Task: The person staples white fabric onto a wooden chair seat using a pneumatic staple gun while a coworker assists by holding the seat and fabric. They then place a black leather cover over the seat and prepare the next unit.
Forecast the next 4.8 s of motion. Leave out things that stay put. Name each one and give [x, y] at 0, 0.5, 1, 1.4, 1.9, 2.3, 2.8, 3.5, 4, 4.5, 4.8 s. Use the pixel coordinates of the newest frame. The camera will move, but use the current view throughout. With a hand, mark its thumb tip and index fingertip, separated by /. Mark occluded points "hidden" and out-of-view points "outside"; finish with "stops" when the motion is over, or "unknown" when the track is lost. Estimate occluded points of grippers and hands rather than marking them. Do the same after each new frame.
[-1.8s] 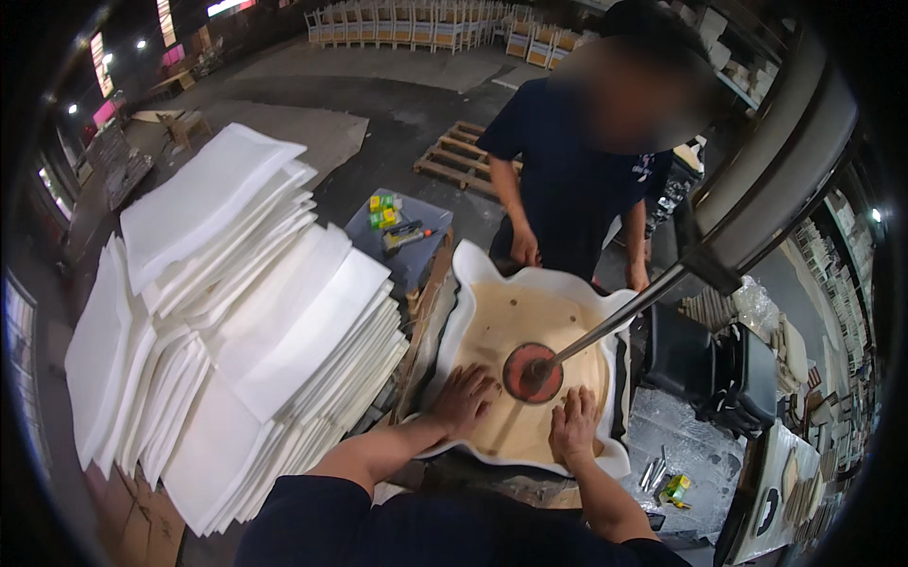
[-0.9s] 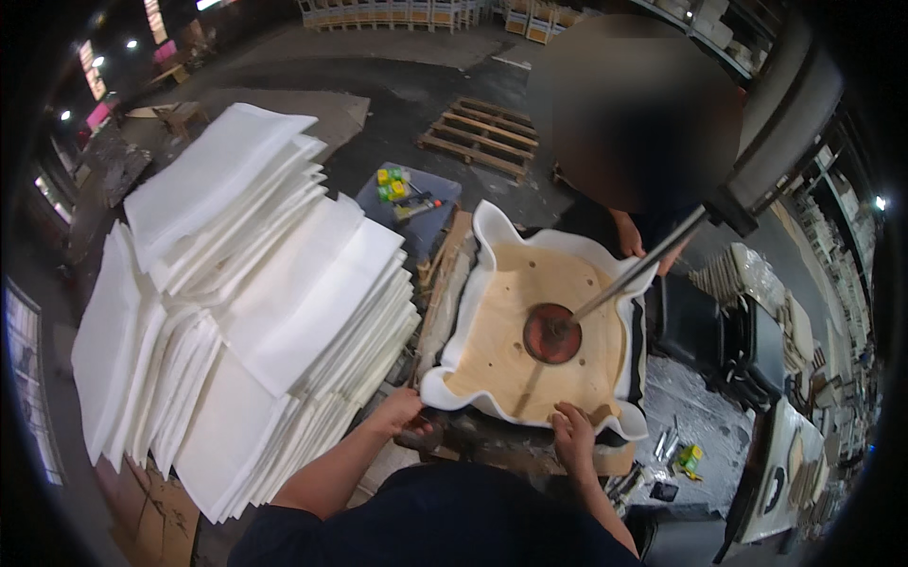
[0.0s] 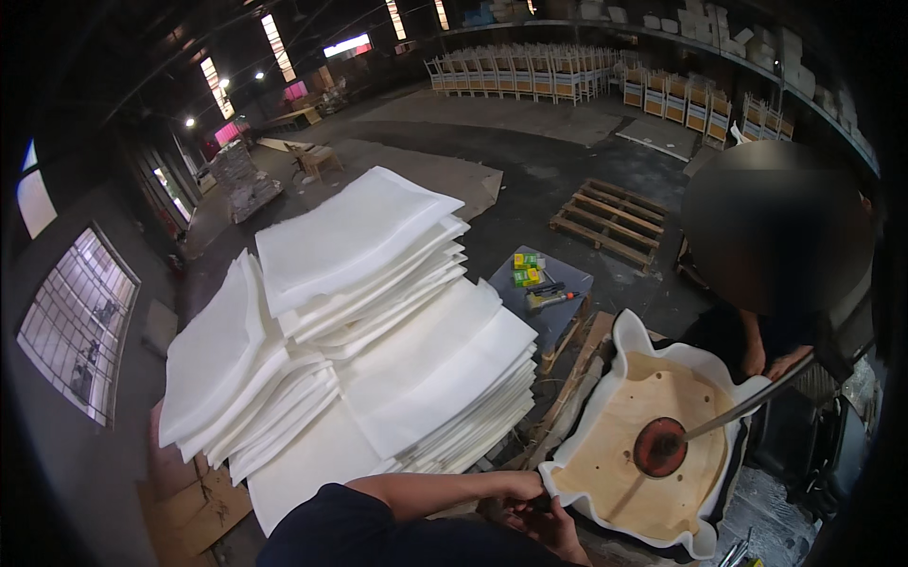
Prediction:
wooden chair seat with white padding and black leather cover: [655, 445] [654, 443] [649, 442] [647, 439] [649, 444] [654, 443] [649, 444] [639, 450] [656, 450] [635, 447] [637, 446]
left hand: [552, 496]/[535, 508] [561, 484]/[528, 497] [558, 492]/[533, 507] [544, 494]/[524, 500] [537, 486]/[531, 499] [542, 473]/[549, 484] [542, 474]/[543, 496] [586, 536]/[584, 549] [667, 545]/outside [658, 540]/[664, 561] [671, 542]/[670, 561]
right hand: [557, 494]/[519, 499] [539, 501]/[523, 503] [551, 484]/[522, 490] [542, 485]/[509, 500] [541, 483]/[519, 490] [522, 492]/[534, 473] [614, 558]/[604, 562] [672, 549]/[666, 557] [681, 539]/[669, 561] [675, 545]/[662, 562] [679, 543]/[669, 560]

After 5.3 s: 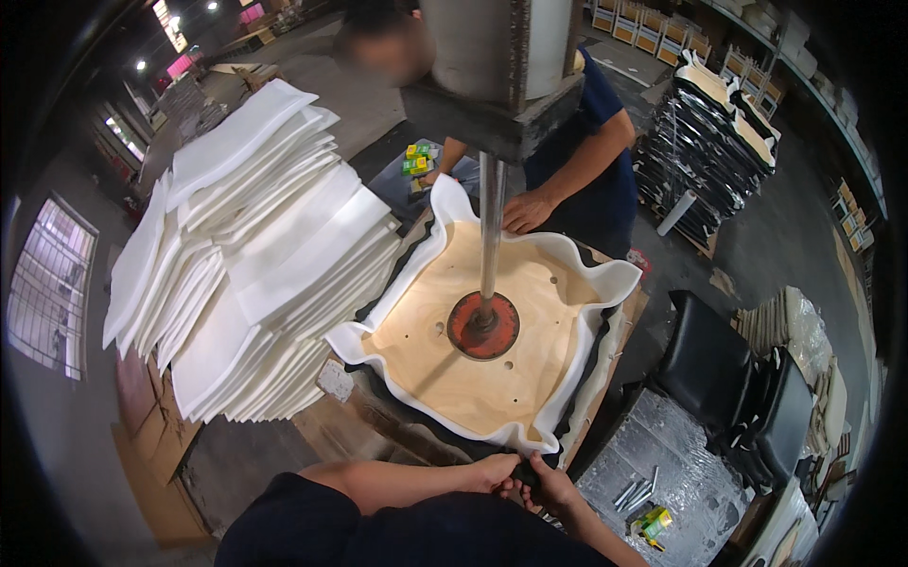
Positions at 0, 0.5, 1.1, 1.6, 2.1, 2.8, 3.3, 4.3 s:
left hand: [527, 452]/[524, 477] [540, 450]/[524, 478] [382, 371]/[381, 393] [393, 353]/[399, 381] [390, 358]/[386, 388] [407, 396]/[403, 423] [449, 414]/[452, 432] [445, 400]/[434, 427]
right hand: [533, 450]/[521, 483] [542, 457]/[537, 473] [486, 478]/[484, 483] [398, 404]/[405, 386] [408, 398]/[409, 390] [459, 441]/[458, 427] [450, 438]/[449, 421] [495, 449]/[498, 450]

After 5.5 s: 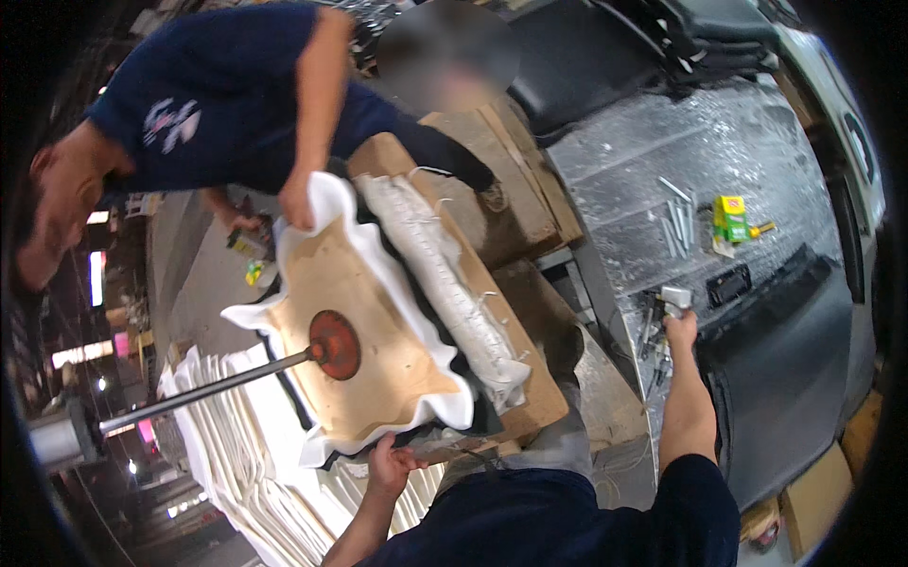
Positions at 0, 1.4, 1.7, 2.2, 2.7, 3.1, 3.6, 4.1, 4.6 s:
wooden chair seat with white padding and black leather cover: [348, 340] [345, 351] [330, 360] [335, 360] [343, 349] [350, 343] [347, 339] [353, 342] [359, 338]
gray pneumatic staple gun: [668, 310] [494, 453] [488, 440] [479, 440] [480, 445] [483, 447] [479, 444] [471, 434] [441, 395]
left hand: [384, 429]/[402, 438] [375, 447]/[366, 436] [419, 449]/[420, 437] [425, 432]/[428, 420] [441, 416]/[435, 406] [446, 406]/[441, 399] [439, 394]/[434, 380] [440, 387]/[438, 378] [442, 386]/[440, 373]
right hand: [665, 316]/[681, 307] [468, 455]/[485, 431] [463, 447]/[478, 416] [461, 450]/[479, 419] [461, 450]/[480, 422] [463, 453]/[482, 422] [459, 455]/[480, 425] [451, 444]/[460, 430] [425, 414]/[445, 408]

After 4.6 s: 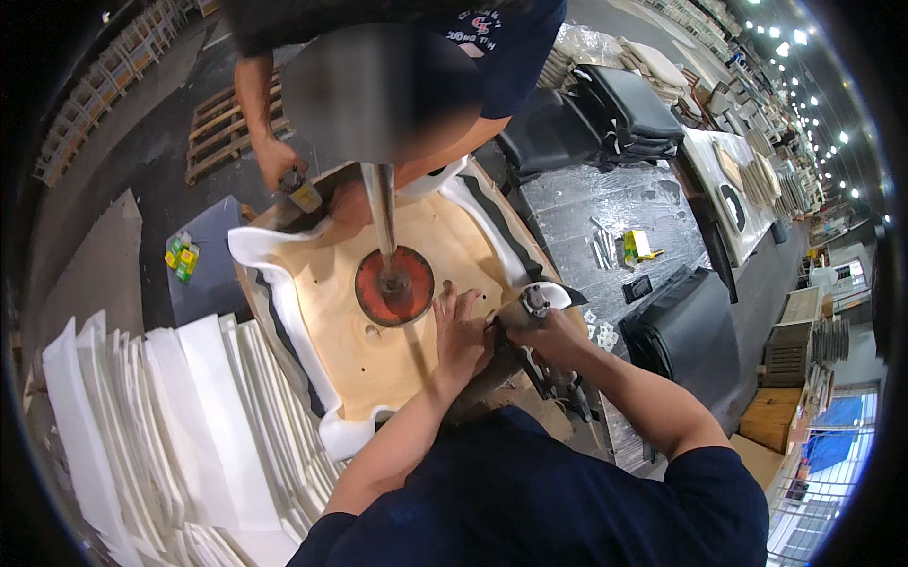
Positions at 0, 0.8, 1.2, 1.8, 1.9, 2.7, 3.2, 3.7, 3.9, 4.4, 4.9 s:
gray pneumatic staple gun: [528, 315] [524, 324] [522, 323] [531, 364] [532, 362] [529, 349] [529, 376] [466, 391] [461, 393] [489, 386] [545, 347]
left hand: [493, 331]/[486, 323] [490, 335]/[488, 336] [491, 331]/[486, 329] [416, 435]/[413, 414] [411, 432]/[410, 411] [427, 408]/[417, 401] [424, 385]/[415, 388] [428, 380]/[422, 383] [429, 382]/[423, 384] [426, 377]/[416, 367] [478, 344]/[469, 331]
right hand: [511, 337]/[519, 336] [511, 343]/[515, 338] [511, 346]/[517, 340] [513, 379]/[514, 358] [514, 376]/[515, 355] [510, 365]/[517, 342] [505, 390]/[510, 372] [444, 408]/[451, 390] [441, 408]/[446, 387] [464, 401]/[470, 383] [524, 355]/[526, 343]

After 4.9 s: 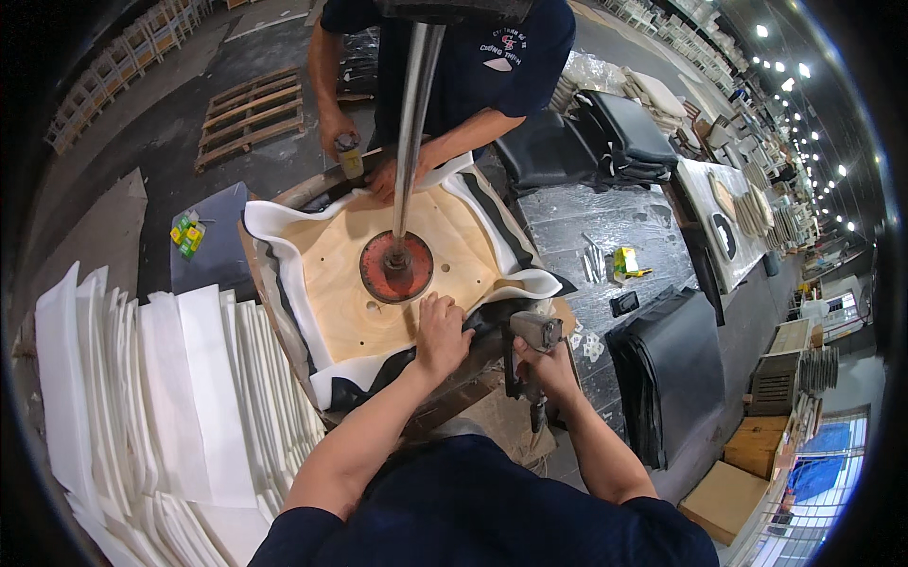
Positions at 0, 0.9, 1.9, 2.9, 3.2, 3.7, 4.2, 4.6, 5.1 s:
gray pneumatic staple gun: [533, 335] [516, 313] [509, 318] [493, 319] [491, 314] [496, 316] [491, 333] [496, 328] [485, 334]
left hand: [470, 331]/[463, 317] [483, 323]/[477, 321] [480, 330]/[473, 332] [468, 342]/[458, 333] [460, 357]/[444, 340] [468, 341]/[456, 338] stops
right hand: [514, 340]/[515, 331] [501, 327]/[505, 324] [496, 338]/[501, 318] [478, 334]/[485, 325] [473, 334]/[480, 328] [478, 336]/[485, 325] [476, 351]/[483, 340] [480, 346]/[486, 335] [472, 347]/[476, 331]

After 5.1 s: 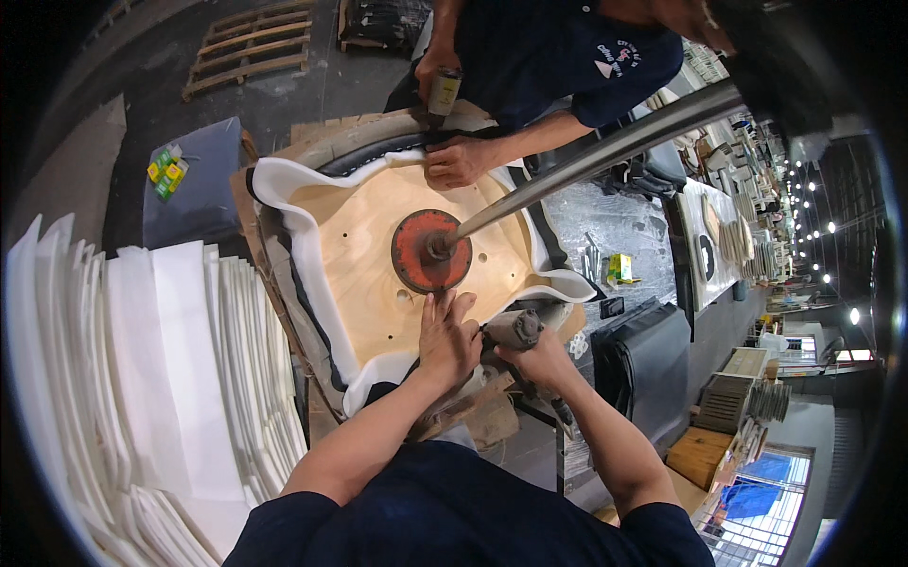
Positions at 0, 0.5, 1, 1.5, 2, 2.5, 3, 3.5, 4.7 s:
gray pneumatic staple gun: [511, 333] [514, 329] [504, 331] [503, 346] [503, 339] [495, 344] [495, 355] [494, 353] [502, 422]
left hand: [480, 338]/[471, 332] [473, 342]/[462, 332] [470, 340]/[461, 332] [463, 339]/[457, 333] [457, 336]/[454, 332] [457, 338]/[454, 328] [455, 351]/[440, 302] [444, 354]/[431, 303] [450, 405]/[452, 377]
right hand: [496, 346]/[499, 328] [498, 347]/[501, 333] [488, 345]/[492, 329] [490, 363]/[490, 349] [485, 358]/[488, 343] [477, 360]/[482, 344] [475, 372]/[479, 357] [473, 373]/[476, 358] [478, 430]/[504, 397]

